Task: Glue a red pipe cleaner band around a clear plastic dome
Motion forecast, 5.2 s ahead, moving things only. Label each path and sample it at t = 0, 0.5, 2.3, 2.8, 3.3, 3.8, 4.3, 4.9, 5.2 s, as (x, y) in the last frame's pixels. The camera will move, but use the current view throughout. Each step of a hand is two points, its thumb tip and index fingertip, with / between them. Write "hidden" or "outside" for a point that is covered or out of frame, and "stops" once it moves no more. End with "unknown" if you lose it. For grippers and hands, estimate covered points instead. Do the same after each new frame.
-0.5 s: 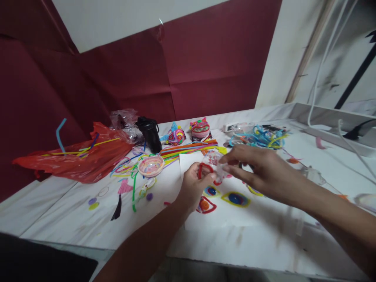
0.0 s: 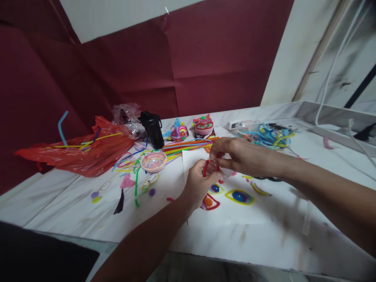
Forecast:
clear plastic dome: (220, 168) (218, 168) (221, 168) (224, 172) (220, 170) (208, 157) (207, 156) stops
red pipe cleaner band: (210, 168) (209, 170) (212, 172) (216, 178) (212, 177) (204, 169) stops
left hand: (222, 173)/(216, 170) (222, 173)/(215, 171) (225, 177)/(216, 174) (212, 162)/(214, 171) (206, 160)/(207, 168) (195, 155)/(199, 161) (193, 155)/(200, 165) (194, 156)/(198, 160) (196, 155)/(199, 159)
right hand: (219, 162)/(214, 166) (216, 160)/(213, 166) (219, 164)/(214, 165) (219, 166)/(216, 166) (207, 167)/(208, 155) (200, 160)/(205, 146) (204, 161)/(208, 143) stops

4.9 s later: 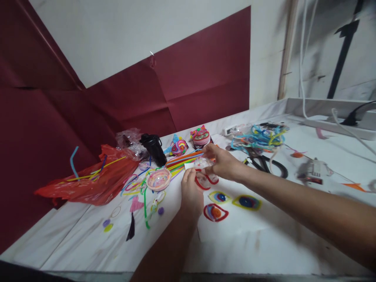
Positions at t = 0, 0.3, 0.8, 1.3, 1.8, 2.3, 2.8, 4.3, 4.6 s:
left hand: (195, 169)/(199, 172) (196, 168)/(200, 171) (196, 168)/(198, 172) (192, 169)/(194, 168) (188, 169)/(191, 163) (189, 170)/(191, 163) (188, 168)/(189, 161) (193, 166)/(197, 167) (194, 167)/(198, 168)
right hand: (203, 171)/(203, 154) (204, 172)/(203, 154) (208, 172)/(205, 155) (206, 172)/(204, 158) (207, 173)/(207, 162) (208, 173)/(207, 163) (208, 174)/(208, 162) (198, 165)/(204, 158) (201, 166)/(205, 156)

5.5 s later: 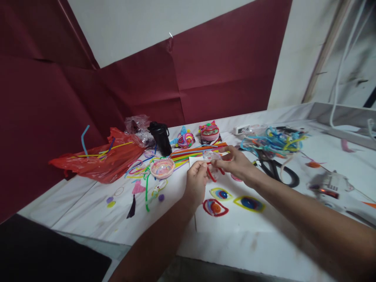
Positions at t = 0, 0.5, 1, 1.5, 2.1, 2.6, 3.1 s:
left hand: (209, 162)/(210, 166) (210, 164)/(211, 167) (211, 164)/(211, 167) (211, 164)/(210, 168) (206, 162)/(204, 163) (201, 163)/(201, 163) (198, 162)/(199, 160)

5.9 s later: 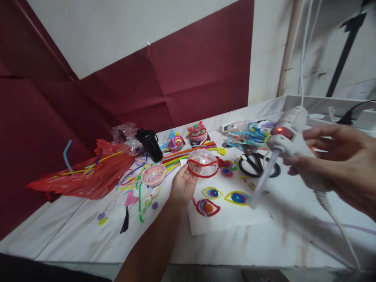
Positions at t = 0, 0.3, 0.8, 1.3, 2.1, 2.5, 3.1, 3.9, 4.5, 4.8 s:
white hot glue gun: (291, 137) (269, 137) (304, 130) (269, 151) (291, 147) (269, 168) (257, 171) (257, 171) (262, 171) (264, 171)
small white plastic piece: hidden hidden hidden hidden hidden (250, 162) (237, 169) (237, 170) (241, 170) (244, 172)
left hand: (187, 165)/(189, 158) (188, 165)/(189, 159) (187, 165)/(188, 157) (186, 164)/(186, 154) (189, 165)/(188, 161) (189, 165)/(188, 163) (190, 165)/(188, 166) (190, 165)/(188, 165) stops
right hand: (282, 157)/(297, 138) (260, 151)/(272, 128) (291, 150)/(303, 139) (269, 161)/(278, 156) (272, 174)/(262, 162) (261, 191)/(268, 205) (250, 190)/(245, 194) (249, 187)/(249, 196) (253, 190)/(254, 198) (255, 189)/(257, 197)

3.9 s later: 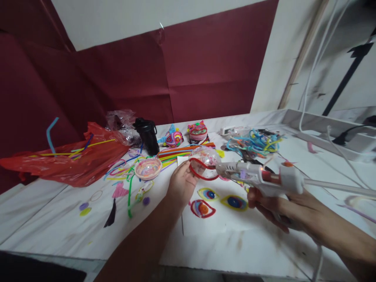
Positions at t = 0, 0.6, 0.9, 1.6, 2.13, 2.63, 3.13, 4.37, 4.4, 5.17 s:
white hot glue gun: (263, 177) (268, 177) (271, 177) (270, 177) (264, 176) (258, 174) (267, 177) (305, 193) (299, 192) (298, 185)
small white plastic piece: (243, 173) (246, 175) (248, 177) (245, 206) (229, 231) stops
left hand: (190, 162)/(188, 162) (189, 162)/(188, 160) (188, 162)/(189, 159) (189, 163)/(190, 158) (190, 163)/(189, 162) (190, 163)/(189, 163) (188, 162)/(188, 160) (188, 163)/(189, 154) stops
right hand: (257, 193)/(252, 201) (261, 196)/(256, 204) (263, 195)/(260, 204) (263, 196)/(261, 206) (258, 193)/(254, 204) (252, 191)/(253, 204) (261, 194)/(256, 203) (307, 209)/(298, 189) (307, 209)/(298, 189) (310, 208)/(309, 202)

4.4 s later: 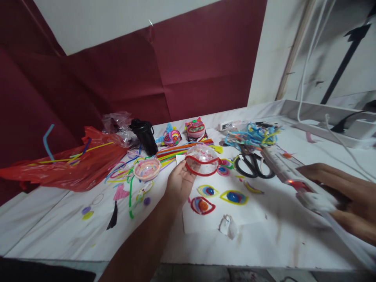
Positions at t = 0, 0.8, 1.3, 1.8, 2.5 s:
left hand: (186, 161)/(187, 153) (187, 162)/(188, 152) (190, 164)/(192, 156) (191, 164)/(193, 160) (191, 164)/(192, 161)
right hand: (306, 200)/(297, 181) (310, 199)/(309, 193) (224, 171)/(223, 173) (217, 167)/(216, 172) (215, 166)/(214, 170)

